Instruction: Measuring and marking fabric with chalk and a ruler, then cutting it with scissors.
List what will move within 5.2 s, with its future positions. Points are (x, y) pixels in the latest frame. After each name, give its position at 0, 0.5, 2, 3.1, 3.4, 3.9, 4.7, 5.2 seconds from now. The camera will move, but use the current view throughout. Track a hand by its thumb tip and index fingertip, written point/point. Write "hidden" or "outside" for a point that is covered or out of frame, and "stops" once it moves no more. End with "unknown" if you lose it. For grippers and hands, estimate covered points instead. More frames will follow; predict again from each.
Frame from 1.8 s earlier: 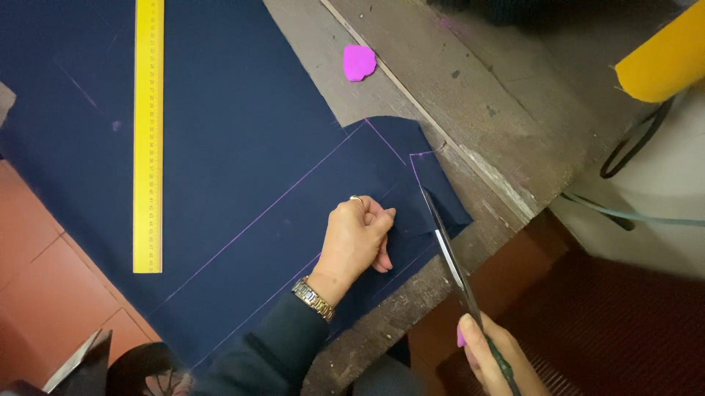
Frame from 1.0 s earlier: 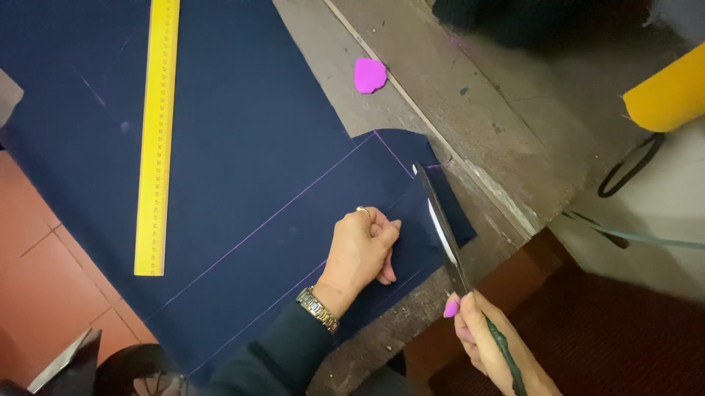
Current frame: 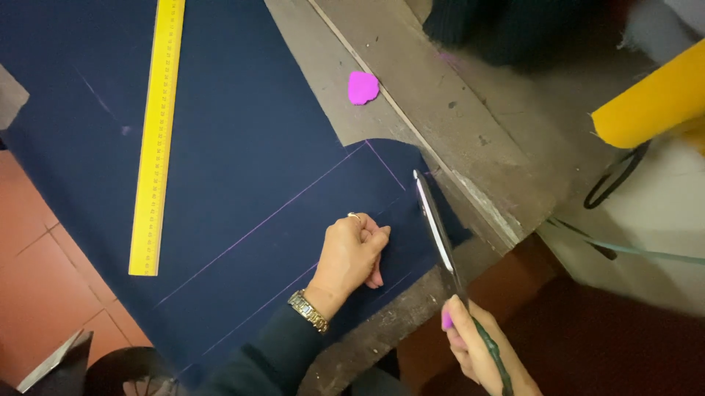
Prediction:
green-handled scissors: (456, 284) (456, 282) (522, 127) (511, 183) stops
thin navy fabric strip: hidden hidden (358, 316) (388, 338) (445, 314) (523, 95) (500, 151) (507, 129)
left hand: (387, 229)/(381, 250) (384, 230)/(380, 253) (323, 395)/(323, 395) (366, 394)/(346, 348) (424, 355)/(422, 356) (353, 375)/(362, 360) outside/(324, 389) outside/(320, 395)
right hand: (452, 295)/(454, 332) (457, 286)/(452, 324) (533, 161)/(533, 118) (438, 372)/(453, 375) (447, 335)/(439, 306) (544, 70)/(539, 29) (508, 128)/(517, 102) (516, 86)/(532, 80)

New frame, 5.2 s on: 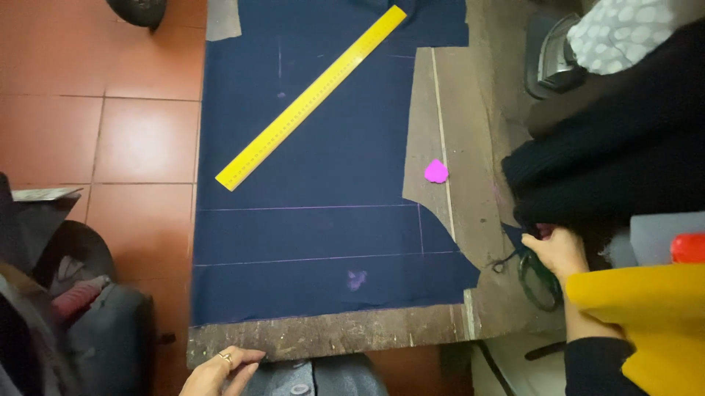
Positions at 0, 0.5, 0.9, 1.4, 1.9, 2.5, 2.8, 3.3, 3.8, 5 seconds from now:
yellow ruler: (312, 97) (312, 97) (312, 97) (312, 97) (312, 97) (312, 97) (312, 97) (312, 97) (313, 92) (309, 131)
pink tailor's chalk: (436, 171) (436, 171) (436, 171) (436, 171) (436, 171) (436, 171) (436, 171) (436, 171) (438, 173) (448, 242)
left hand: (256, 368)/(267, 356) (207, 339)/(214, 329) (211, 334)/(219, 324) (244, 335)/(250, 327) (271, 326)/(282, 319) (265, 326)/(274, 318) (261, 326)/(269, 317) (243, 327)/(253, 314) (238, 200)/(230, 183) (187, 182)/(195, 183)
right hand: (525, 238)/(537, 242) (461, 245)/(464, 249) (461, 285)/(473, 295) (457, 286)/(462, 292) (421, 283)/(426, 288) (420, 285)/(423, 292) (481, 288)/(491, 287) (443, 174)/(457, 164) (431, 175)/(453, 171) (451, 241)/(457, 241)

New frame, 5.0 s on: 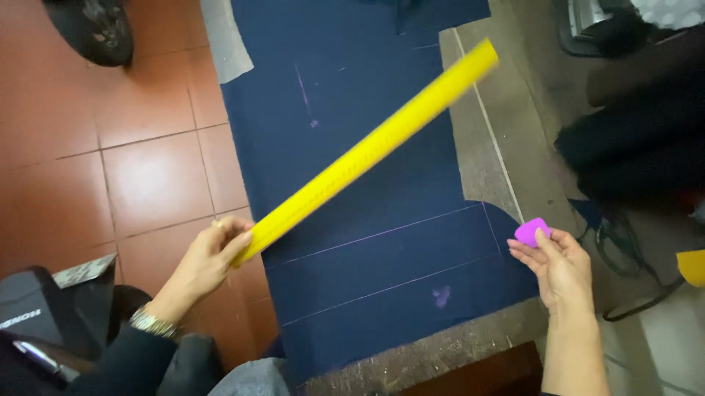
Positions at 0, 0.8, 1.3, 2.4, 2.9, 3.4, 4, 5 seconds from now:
yellow ruler: (363, 154) (355, 232) (356, 231) (360, 230) (364, 229) (364, 228) (374, 221) (352, 233)
pink tailor's chalk: (532, 233) (529, 204) (515, 200) (509, 202) (508, 201) (507, 199) (507, 197) (548, 309)
left hand: (254, 238)/(259, 235) (240, 260)/(247, 266) (234, 261)/(243, 264) (235, 262)/(244, 263) (240, 266)/(247, 258) (240, 263)/(246, 256) (337, 225)/(357, 207) (395, 209)/(441, 209)
right hand: (534, 231)/(537, 229) (525, 203)/(530, 197) (510, 198)/(513, 192) (505, 200)/(508, 196) (504, 200)/(507, 197) (505, 199)/(507, 197) (503, 195)/(507, 192) (553, 310)/(552, 314)

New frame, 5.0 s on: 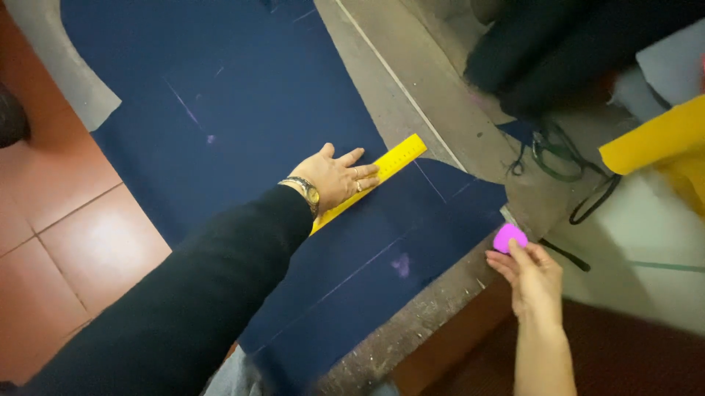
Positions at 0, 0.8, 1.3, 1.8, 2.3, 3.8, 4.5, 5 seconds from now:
pink tailor's chalk: (510, 239) (470, 230) (432, 192) (425, 172) (411, 187) hidden hidden hidden
large navy fabric panel: (253, 137) (253, 137) (253, 137) (253, 137) (261, 130) (271, 131) (265, 131) (265, 130)
left hand: (329, 198)/(375, 180) (320, 214)/(375, 182) (340, 192)/(351, 183) (340, 183)/(350, 180) (344, 184)/(356, 182) (292, 231)/(324, 219) (265, 253)/(304, 233) (278, 241)/(309, 230)
right hand: (514, 238)/(515, 242) (469, 226)/(476, 233) (435, 188)/(436, 194) (428, 167)/(431, 172) (409, 184)/(410, 185) (319, 284)/(313, 274) (323, 275)/(316, 260) (269, 307)/(268, 302)

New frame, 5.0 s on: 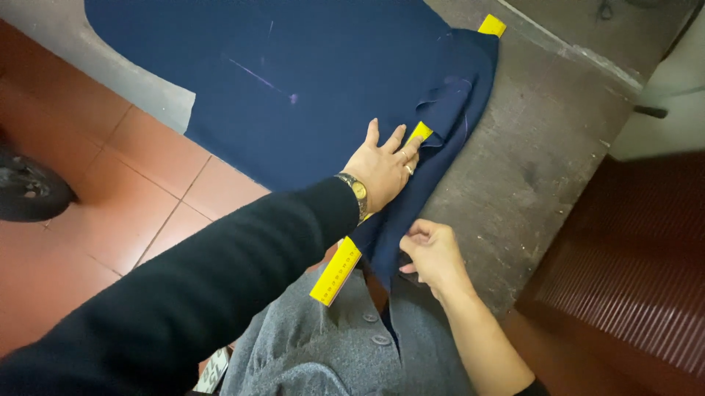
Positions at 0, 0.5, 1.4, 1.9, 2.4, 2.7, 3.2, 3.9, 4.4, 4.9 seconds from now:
yellow ruler: (405, 163) (405, 163) (405, 163) (405, 163) (405, 163) (405, 163) (405, 163) (405, 163) (403, 161) outside
pink tailor's chalk: hidden (367, 283) (432, 93) (498, 56) (620, 41) (608, 45) (588, 33) outside outside outside
large navy fabric panel: (331, 79) (332, 81) (329, 84) (339, 87) (354, 87) (346, 94) (348, 94) (370, 82) (354, 86) (354, 86)
left hand: (397, 176)/(417, 158) (398, 176)/(416, 157) (430, 285)/(413, 255) (416, 255)/(405, 244) (497, 283)/(476, 286) (471, 293)/(454, 268) (459, 294)/(445, 284) (439, 288)/(431, 279) (399, 192)/(376, 182) (420, 118)/(410, 130)
right hand: (405, 243)/(400, 240) (371, 275)/(370, 274) (429, 92)/(429, 90) (495, 59)/(505, 60) (613, 43)/(620, 50) (609, 46)/(609, 48) (588, 33)/(591, 36) outside outside (549, 25)/(537, 15)

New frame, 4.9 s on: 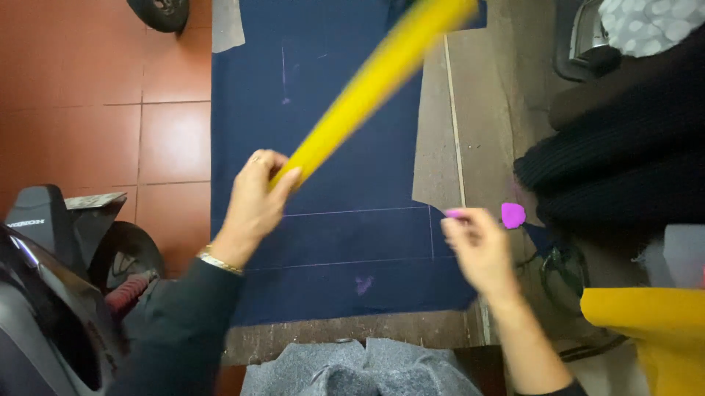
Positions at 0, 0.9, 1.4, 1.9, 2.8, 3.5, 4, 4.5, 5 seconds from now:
yellow ruler: (369, 88) (541, 188) (546, 194) stops
left hand: (302, 177)/(290, 177) (277, 276)/(271, 289) unknown
right hand: (448, 225)/(451, 213) (539, 252)/(555, 241) (468, 278)/(482, 281) (466, 280)/(479, 285) (468, 267)/(473, 272) (455, 235)/(462, 240) (450, 225)/(456, 227) (466, 265)/(473, 272) (558, 248)/(577, 243)

